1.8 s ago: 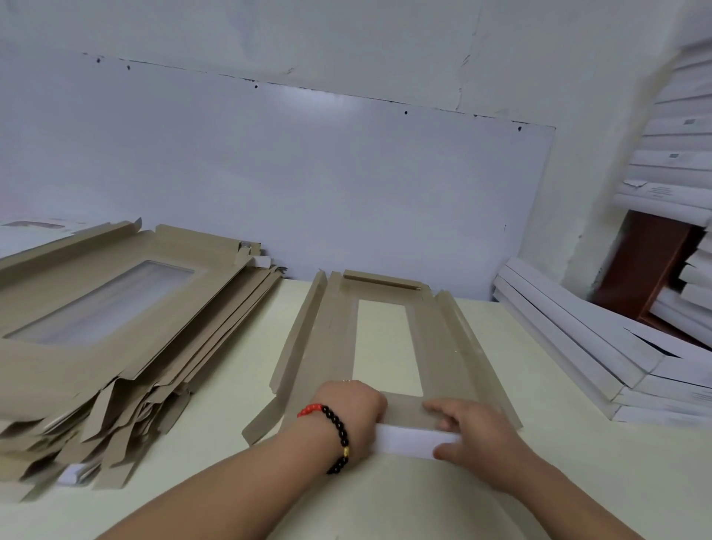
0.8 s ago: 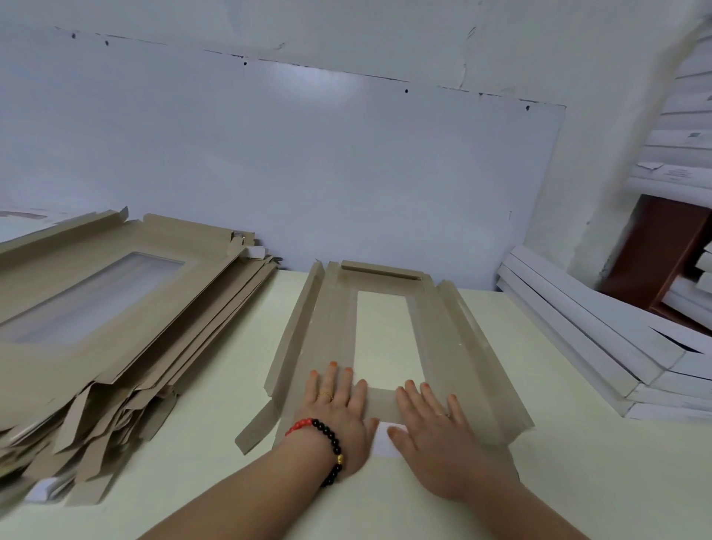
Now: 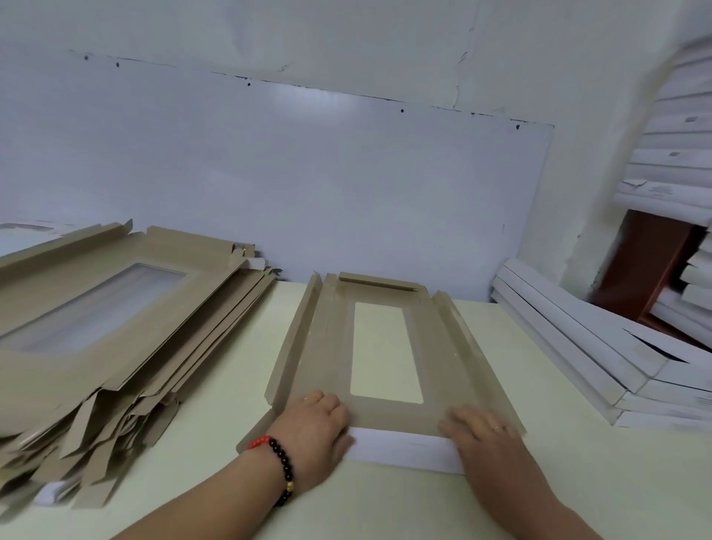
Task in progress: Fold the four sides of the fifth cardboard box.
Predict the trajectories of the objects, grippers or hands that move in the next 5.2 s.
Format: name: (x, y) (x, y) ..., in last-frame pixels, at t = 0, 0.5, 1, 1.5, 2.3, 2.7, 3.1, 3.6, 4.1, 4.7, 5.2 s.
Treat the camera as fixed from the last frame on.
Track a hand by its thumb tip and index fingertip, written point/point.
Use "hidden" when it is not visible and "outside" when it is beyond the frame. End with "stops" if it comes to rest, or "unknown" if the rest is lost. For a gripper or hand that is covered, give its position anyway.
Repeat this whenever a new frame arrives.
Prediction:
left hand: (352, 433)/(345, 420) (339, 407)/(347, 408) (364, 417)/(370, 368) (361, 394)/(351, 362) (374, 426)/(357, 407) (370, 444)/(358, 443) (363, 440)/(368, 408) (364, 433)/(373, 430) (386, 480)/(375, 434) (302, 389)/(291, 385) (317, 401)/(323, 376)
right hand: (465, 457)/(445, 447) (440, 411)/(423, 408) (375, 395)/(380, 367) (400, 405)/(404, 373) (440, 401)/(431, 393) (443, 446)/(431, 404) (439, 442)/(419, 399) (434, 465)/(423, 446) (460, 476)/(449, 471) (495, 432)/(503, 433) (495, 428)/(476, 393)

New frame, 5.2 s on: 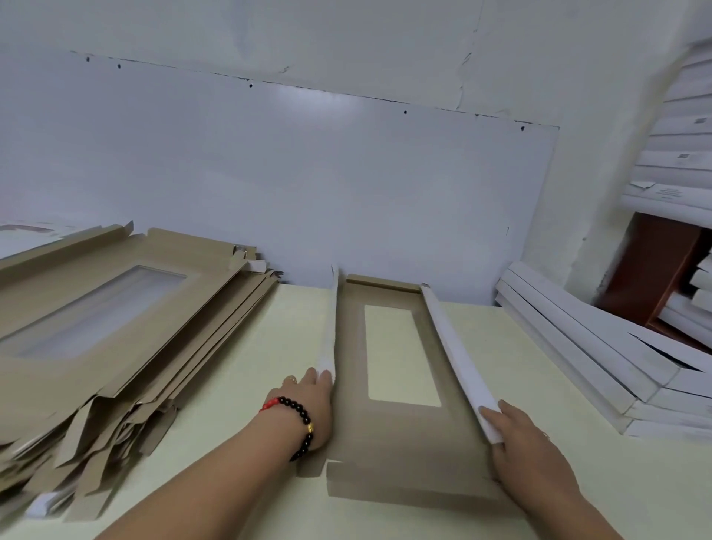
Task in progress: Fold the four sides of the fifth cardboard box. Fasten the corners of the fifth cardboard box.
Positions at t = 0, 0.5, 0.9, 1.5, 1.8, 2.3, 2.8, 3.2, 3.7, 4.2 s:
left hand: (318, 408)/(324, 383) (339, 391)/(334, 393) (328, 388)/(340, 374) (319, 401)/(342, 418) (315, 438)/(333, 439) (330, 445)/(346, 445) (332, 439)/(325, 443) (332, 441)/(321, 445) (315, 455)/(329, 460) (318, 453)/(330, 454)
right hand: (501, 437)/(480, 401) (483, 417)/(491, 426) (480, 418)/(471, 405) (500, 419)/(483, 429) (512, 470)/(481, 453) (512, 451)/(495, 457) (518, 458)/(482, 460) (516, 455)/(486, 458) (525, 457)/(483, 465) (523, 456)/(496, 473)

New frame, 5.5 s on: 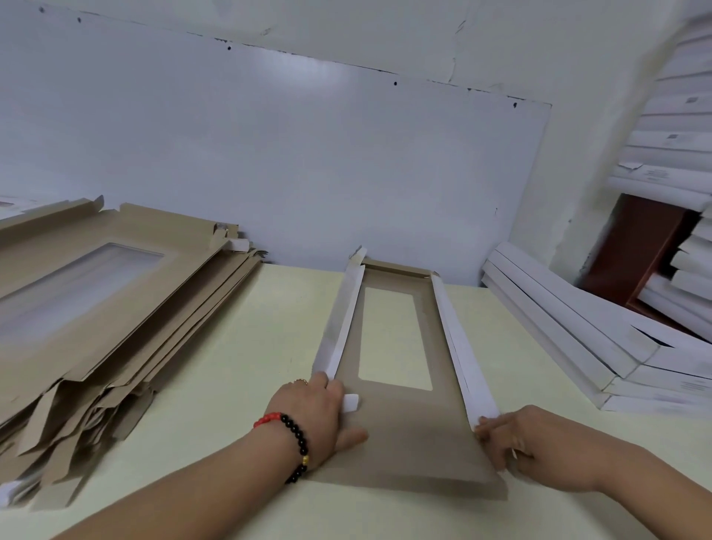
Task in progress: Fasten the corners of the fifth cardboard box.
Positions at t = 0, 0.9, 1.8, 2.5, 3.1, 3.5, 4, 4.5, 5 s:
left hand: (362, 421)/(334, 394) (323, 409)/(340, 399) (338, 386)/(343, 394) (312, 393)/(338, 391) (326, 405)/(348, 388) (319, 393)/(346, 390) (334, 380)/(330, 382) (336, 378)/(344, 375) (344, 381)/(346, 386)
right hand: (514, 448)/(494, 468) (466, 421)/(467, 424) (464, 411)/(450, 421) (487, 426)/(464, 409) (470, 440)/(453, 409) (477, 424)/(454, 395) (474, 405)/(466, 380) (470, 406)/(462, 396) (451, 403)/(451, 408)

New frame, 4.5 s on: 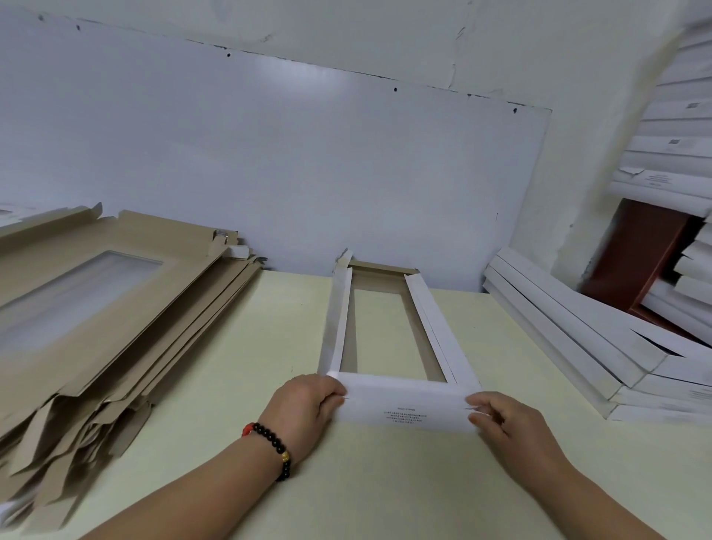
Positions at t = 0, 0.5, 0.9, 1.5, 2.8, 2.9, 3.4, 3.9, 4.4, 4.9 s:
left hand: (338, 389)/(346, 385) (346, 392)/(348, 397) (358, 402)/(361, 412) (344, 408)/(335, 406) (332, 412)/(331, 411) stops
right hand: (474, 417)/(466, 407) (455, 414)/(455, 419) (411, 415)/(417, 417) (470, 444)/(486, 441) (345, 367)/(337, 366) (348, 369)/(338, 367) (345, 363)/(343, 364) (342, 356)/(343, 362) (342, 349)/(344, 356) (340, 375)/(331, 378)

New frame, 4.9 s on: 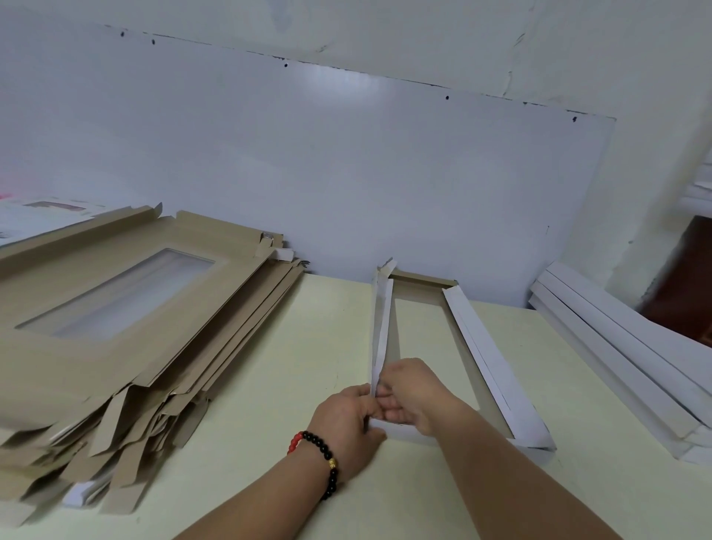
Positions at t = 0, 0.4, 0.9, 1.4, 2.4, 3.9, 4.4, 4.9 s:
brown and white windowed cardboard box: (436, 355) (438, 354) (438, 354) (420, 347) (399, 344) stops
left hand: (378, 425)/(382, 423) (379, 424)/(373, 408) (377, 422)/(374, 410) (345, 404)/(351, 393) (444, 434)/(444, 431) (449, 419)/(443, 430) (438, 413)/(442, 428) (447, 419)/(449, 420)
right hand: (387, 385)/(379, 389) (377, 412)/(371, 413) (378, 406)/(396, 419) (487, 454)/(503, 453) (445, 459)/(455, 442) (463, 439)/(459, 440) (467, 442)/(456, 438) (467, 451)/(453, 440)

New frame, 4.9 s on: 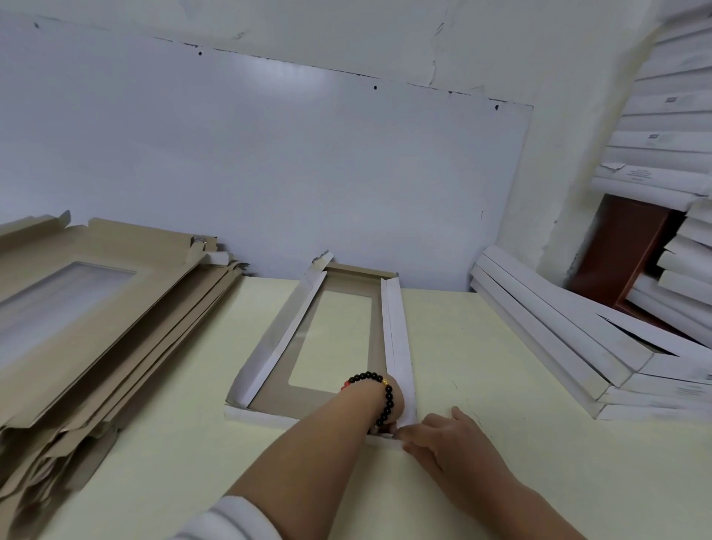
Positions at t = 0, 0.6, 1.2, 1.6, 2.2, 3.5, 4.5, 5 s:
brown and white windowed cardboard box: (335, 345) (334, 343) (330, 342) (333, 347) (380, 361) (389, 371) hidden hidden
left hand: (386, 412)/(386, 413) (388, 408)/(376, 411) (427, 395)/(403, 418) (389, 412)/(383, 401) (320, 416)/(313, 425) (426, 447)/(415, 442) unknown
right hand: (403, 443)/(388, 434) (397, 440)/(392, 419) (435, 425)/(415, 404) (401, 399)/(381, 380) (334, 418)/(340, 412) (429, 455)/(425, 448) unknown

